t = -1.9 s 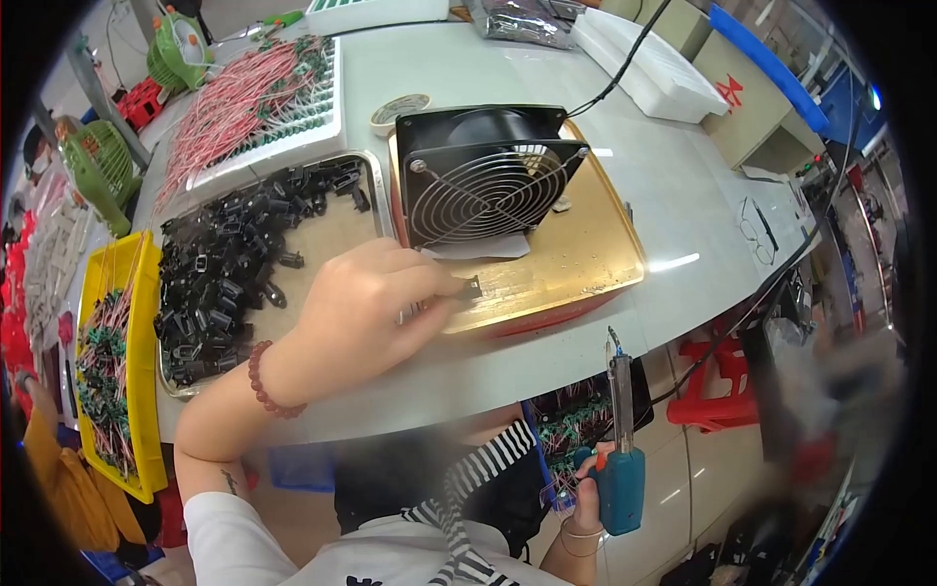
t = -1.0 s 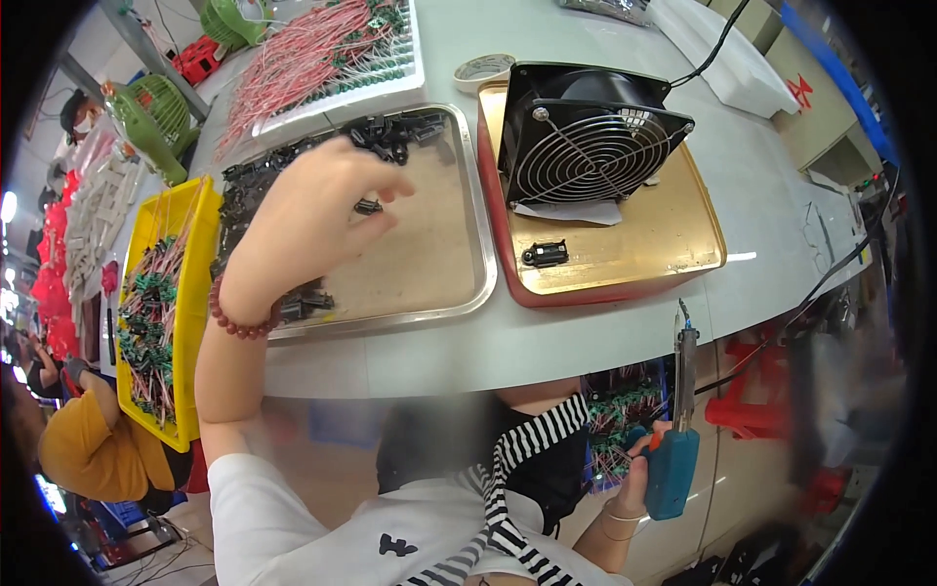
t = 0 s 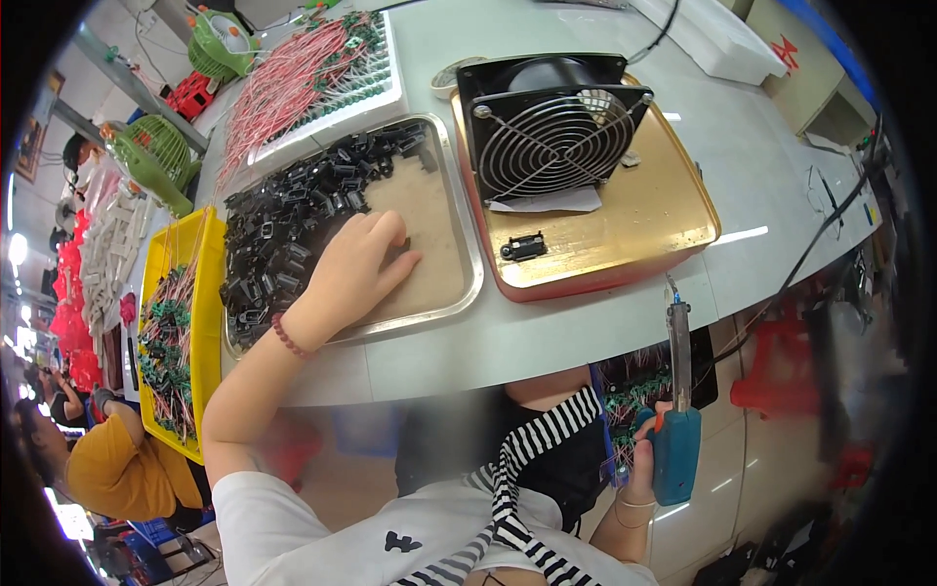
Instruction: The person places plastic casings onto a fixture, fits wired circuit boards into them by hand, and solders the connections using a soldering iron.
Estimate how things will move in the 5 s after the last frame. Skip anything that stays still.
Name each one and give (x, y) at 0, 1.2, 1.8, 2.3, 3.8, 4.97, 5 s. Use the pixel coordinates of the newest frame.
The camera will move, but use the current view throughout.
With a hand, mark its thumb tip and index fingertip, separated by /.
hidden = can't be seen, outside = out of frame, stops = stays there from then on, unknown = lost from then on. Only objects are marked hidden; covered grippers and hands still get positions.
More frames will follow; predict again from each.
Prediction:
black plastic casing: (401, 245) (523, 246) stops
green wired circuit board: hidden hidden hidden (369, 58) (403, 250) (431, 237) (442, 236)
left hand: (416, 263)/(396, 244) (554, 243)/(558, 234) (361, 109)/(362, 112) (376, 61)/(362, 70) (391, 266)/(374, 268) (447, 258)/(439, 246) (455, 257)/(448, 248)

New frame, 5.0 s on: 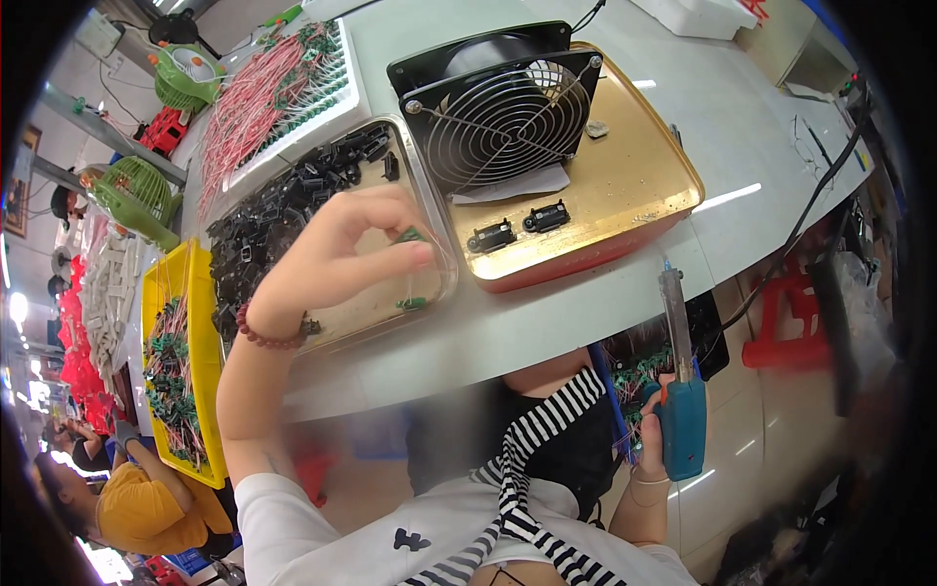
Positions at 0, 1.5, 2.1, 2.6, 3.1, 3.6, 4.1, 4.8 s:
teal soldering gun: (684, 403) (674, 406) (660, 407) (660, 407) (661, 408) (659, 407) (656, 406) (651, 400)
green wired circuit board: (408, 237) (444, 240) (434, 241) (430, 240) (428, 240) (423, 239) (426, 241) (432, 241)
left hand: (423, 257)/(417, 248) (456, 258)/(472, 257) (455, 253)/(465, 247) (453, 257)/(468, 239) (459, 262)/(471, 231) (451, 249)/(463, 239) (448, 252)/(448, 245) (470, 229)/(467, 219)
right hand: (643, 404)/(659, 392) (623, 422)/(647, 377) (608, 423)/(632, 379) (607, 421)/(629, 380) (605, 423)/(627, 382) (605, 421)/(626, 383) (601, 420)/(624, 383) (595, 412)/(616, 381)

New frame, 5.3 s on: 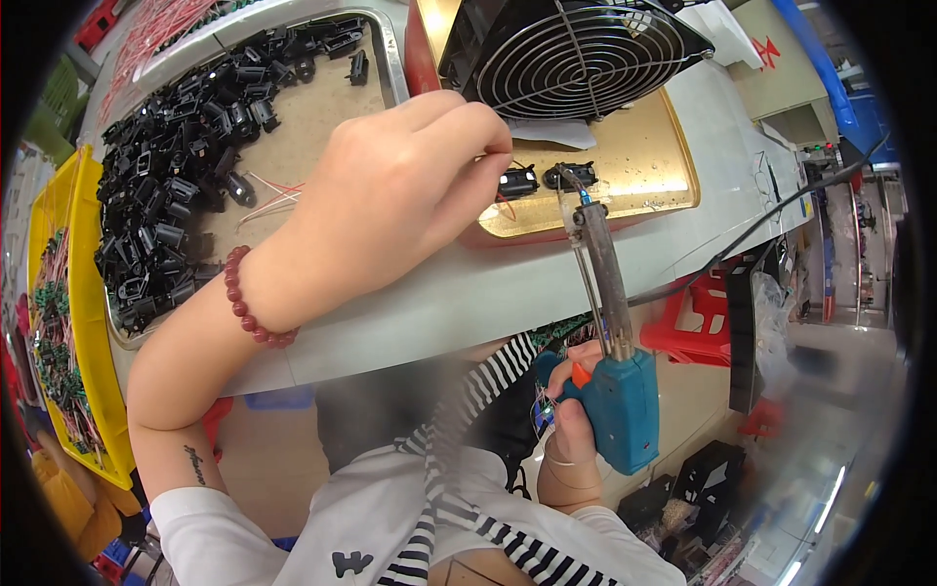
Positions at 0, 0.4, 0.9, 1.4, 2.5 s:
left hand: (484, 160)/(490, 148) (474, 160)/(481, 146) (468, 161)/(473, 154) (470, 162)/(473, 157) (478, 161)/(481, 157)
right hand: (553, 399)/(573, 362) (551, 393)/(560, 374) (545, 387)/(552, 374) (547, 379)/(556, 372) (547, 384)/(562, 356)

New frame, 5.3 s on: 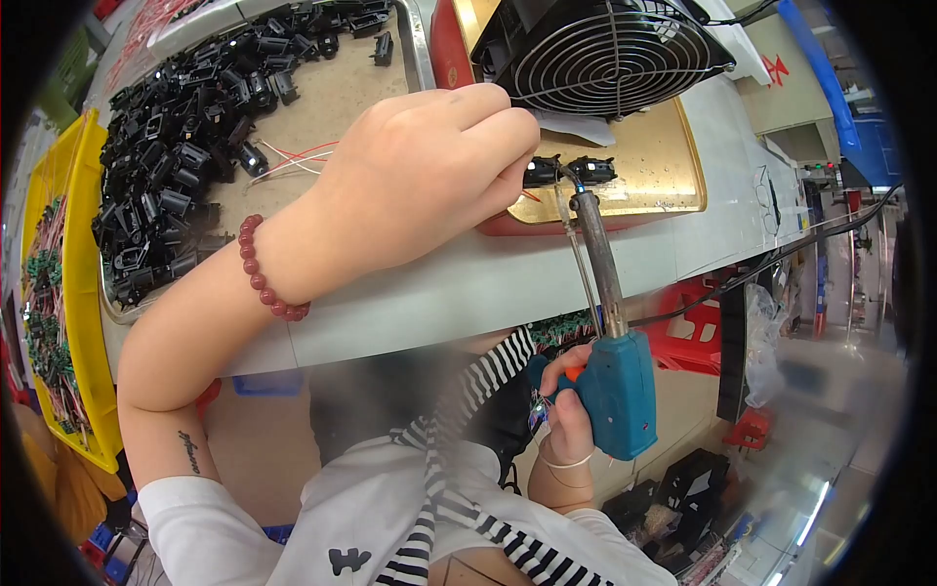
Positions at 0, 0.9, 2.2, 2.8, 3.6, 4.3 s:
left hand: (505, 157)/(515, 148) (506, 158)/(515, 149) (473, 157)/(461, 147) stops
right hand: (549, 391)/(577, 343) (561, 403)/(579, 340) (548, 386)/(563, 368) (556, 372)/(561, 367) (553, 373)/(563, 369) (561, 401)/(579, 349)

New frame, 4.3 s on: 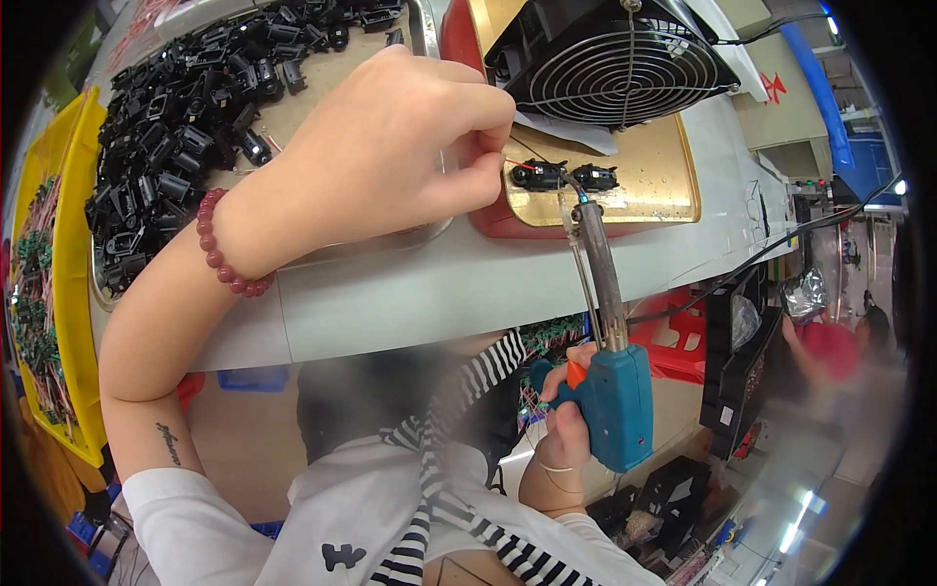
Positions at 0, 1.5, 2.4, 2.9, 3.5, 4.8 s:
teal soldering gun: (618, 379) (633, 360) (621, 348) (620, 373) (621, 366) (608, 367)
black plastic casing: (537, 176) (112, 12) hidden hidden hidden hidden
right hand: (554, 403)/(571, 353) (592, 379)/(611, 333) (581, 375)/(602, 323) (586, 396)/(590, 351) (594, 388)/(585, 349) (569, 388)/(584, 342)

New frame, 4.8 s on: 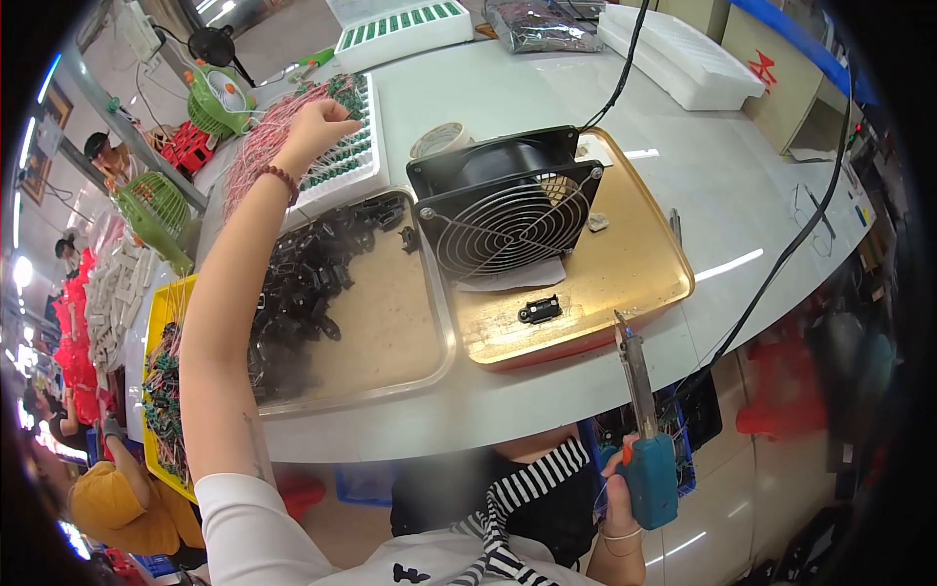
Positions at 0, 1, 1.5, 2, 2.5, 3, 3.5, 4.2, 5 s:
teal soldering gun: (651, 457) (655, 467) (663, 476) (661, 478) (654, 475) (654, 457) (672, 454) stops
green wired circuit board: (351, 117) (230, 115) (463, 327) (485, 317) (483, 308) hidden hidden hidden hidden
left hand: (356, 128)/(342, 124) (229, 92)/(249, 80) (491, 354)/(509, 327) (488, 329)/(491, 325) (503, 313)/(500, 307) (513, 302)/(514, 294) stops
right hand: (605, 483)/(629, 438) (613, 482)/(629, 451) (624, 489)/(637, 458) (621, 491)/(632, 459) (608, 487)/(620, 459) (594, 469)/(606, 453) (616, 463)/(628, 448) (610, 475)/(627, 444) (603, 483)/(624, 433)

